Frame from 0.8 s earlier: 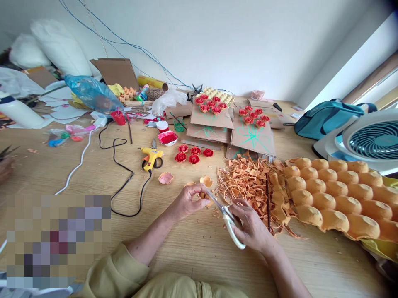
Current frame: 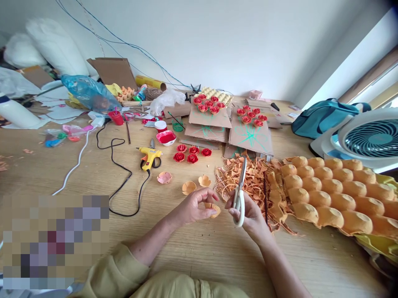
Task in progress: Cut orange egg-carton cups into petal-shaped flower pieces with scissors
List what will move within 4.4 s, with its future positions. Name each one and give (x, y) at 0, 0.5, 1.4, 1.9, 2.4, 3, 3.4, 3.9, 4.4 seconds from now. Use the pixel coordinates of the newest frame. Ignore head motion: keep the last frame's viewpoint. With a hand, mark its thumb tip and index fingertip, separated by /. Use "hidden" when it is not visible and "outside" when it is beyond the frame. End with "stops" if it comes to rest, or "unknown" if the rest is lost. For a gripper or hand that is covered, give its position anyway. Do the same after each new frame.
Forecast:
white-handled scissors: (239, 195) (233, 200) (244, 195) (239, 197) (221, 209) (221, 210) (221, 210) (222, 211) (223, 212)
orange egg-carton cup: (213, 209) (216, 218) (219, 202) (216, 197) (206, 187) (206, 187) (207, 188) (208, 190) (210, 192)
left hand: (217, 213)/(216, 203) (222, 212)/(221, 209) (224, 216)/(224, 199) (218, 205)/(219, 201) (206, 193)/(202, 196) (210, 193)/(206, 198) (209, 194)/(206, 198) (211, 196)/(209, 200) (215, 198)/(216, 199)
right hand: (229, 210)/(229, 198) (221, 216)/(227, 210) (227, 205)/(232, 198) (225, 206)/(228, 203) (216, 214)/(219, 219) (216, 216)/(220, 219) (217, 217)/(221, 219) stops

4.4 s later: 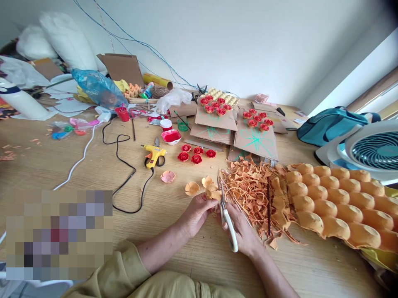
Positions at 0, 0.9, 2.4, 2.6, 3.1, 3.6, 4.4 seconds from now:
white-handled scissors: (226, 215) (227, 216) (244, 202) (247, 201) (240, 200) (237, 205) (224, 211)
orange egg-carton cup: (214, 194) (212, 191) (219, 198) (223, 201) (218, 210) (216, 203) (209, 194)
left hand: (219, 201)/(220, 201) (216, 199)/(213, 201) (221, 207)/(222, 200) (223, 212)/(226, 205) (220, 209)/(217, 210) (215, 200)/(213, 200) (212, 194)/(210, 192)
right hand: (221, 222)/(222, 223) (223, 222)/(225, 226) (226, 213)/(230, 204) (229, 210)/(234, 204) (225, 215)/(230, 206) (229, 213)/(231, 212) (226, 219)/(230, 219)

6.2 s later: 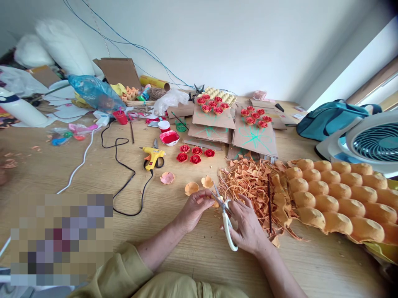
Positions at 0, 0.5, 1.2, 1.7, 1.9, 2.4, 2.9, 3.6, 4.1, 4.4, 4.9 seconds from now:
white-handled scissors: (225, 216) (226, 217) (226, 214) (233, 206) (238, 199) (242, 197) (241, 199) (224, 211) stops
orange egg-carton cup: (213, 200) (211, 200) (205, 195) (212, 202) (215, 207) (218, 209) (219, 200) (208, 188) (208, 190) stops
left hand: (216, 201)/(217, 201) (216, 201)/(218, 203) (212, 200)/(211, 203) (217, 202)/(214, 198) (221, 212)/(218, 201) (223, 223)/(226, 193) (225, 213)/(222, 189) (212, 195)/(207, 179) (213, 198)/(208, 182) stops
right hand: (224, 223)/(231, 221) (225, 224)/(233, 225) (225, 220)/(233, 224) (229, 211)/(234, 217) (227, 212)/(230, 207) (229, 208)/(232, 201) (227, 210)/(231, 204) (220, 218)/(221, 222) (220, 220)/(219, 223) (220, 221)/(219, 222) (222, 221)/(222, 225)

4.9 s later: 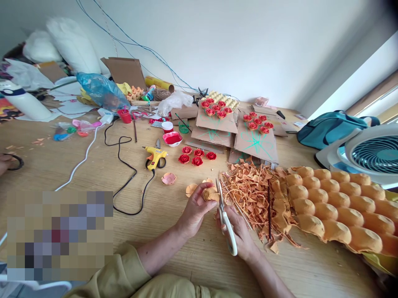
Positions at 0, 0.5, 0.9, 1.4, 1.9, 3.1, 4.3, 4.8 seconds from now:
white-handled scissors: (224, 216) (225, 217) (224, 217) (231, 212) (246, 202) (244, 204) (237, 208) (235, 207)
orange egg-carton cup: (211, 195) (210, 192) (209, 190) (211, 191) (223, 206) (196, 172) (193, 177) (193, 177)
orange egg-carton cup: (190, 190) (190, 190) (190, 190) (190, 190) (190, 190) (190, 190) (196, 195) (195, 191)
left hand: (217, 203)/(211, 187) (215, 199)/(209, 183) (211, 195)/(207, 182) (215, 199)/(210, 183) (225, 219)/(224, 195) (193, 179)/(195, 181) (201, 200)/(199, 196) (196, 195)/(197, 197)
right hand: (223, 224)/(222, 228) (222, 224)/(221, 227) (221, 223)/(225, 230) (224, 216)/(224, 220) (231, 211)/(234, 204) (229, 212)/(231, 207) (224, 220)/(224, 211) (223, 219)/(224, 215)

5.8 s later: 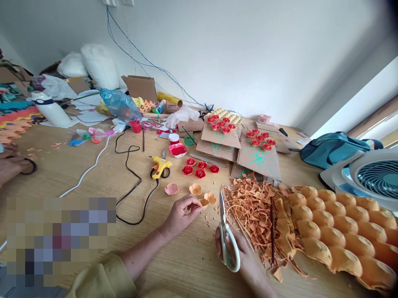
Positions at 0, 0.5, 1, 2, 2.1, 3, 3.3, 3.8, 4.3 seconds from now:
white-handled scissors: (226, 230) (227, 233) (236, 223) (233, 210) (231, 212) (213, 223) (212, 223) (207, 218) (208, 221)
orange egg-carton cup: (203, 204) (208, 221) (212, 223) (207, 210) (207, 209) (202, 207) stops
left hand: (201, 208)/(200, 210) (206, 215)/(212, 205) (207, 218)/(209, 217) (202, 208)/(200, 209) (202, 207)/(200, 209) (201, 206)/(201, 206) (201, 207)/(201, 207) (200, 205)/(200, 203) (201, 208)/(201, 208)
right hand: (225, 236)/(216, 240) (234, 232)/(220, 248) (244, 224)/(227, 234) (228, 213)/(224, 220) (226, 216)/(224, 222) (217, 233)/(221, 233) (214, 234)/(220, 231) (204, 235)/(214, 225) (207, 236)/(214, 229)

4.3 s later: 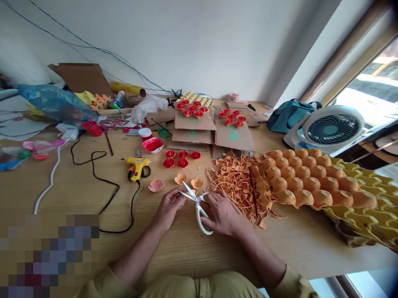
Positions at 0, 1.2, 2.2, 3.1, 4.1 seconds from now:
white-handled scissors: (198, 204) (200, 208) (201, 209) (201, 211) (202, 212)
left hand: (189, 195)/(189, 195) (190, 199)/(191, 202) (191, 200)/(192, 202) (191, 200)/(194, 202) (192, 202)/(192, 205)
right hand: (201, 217)/(205, 209) (201, 219)/(204, 208) (202, 219)/(207, 212) (203, 222)/(209, 218) (204, 224)/(211, 219)

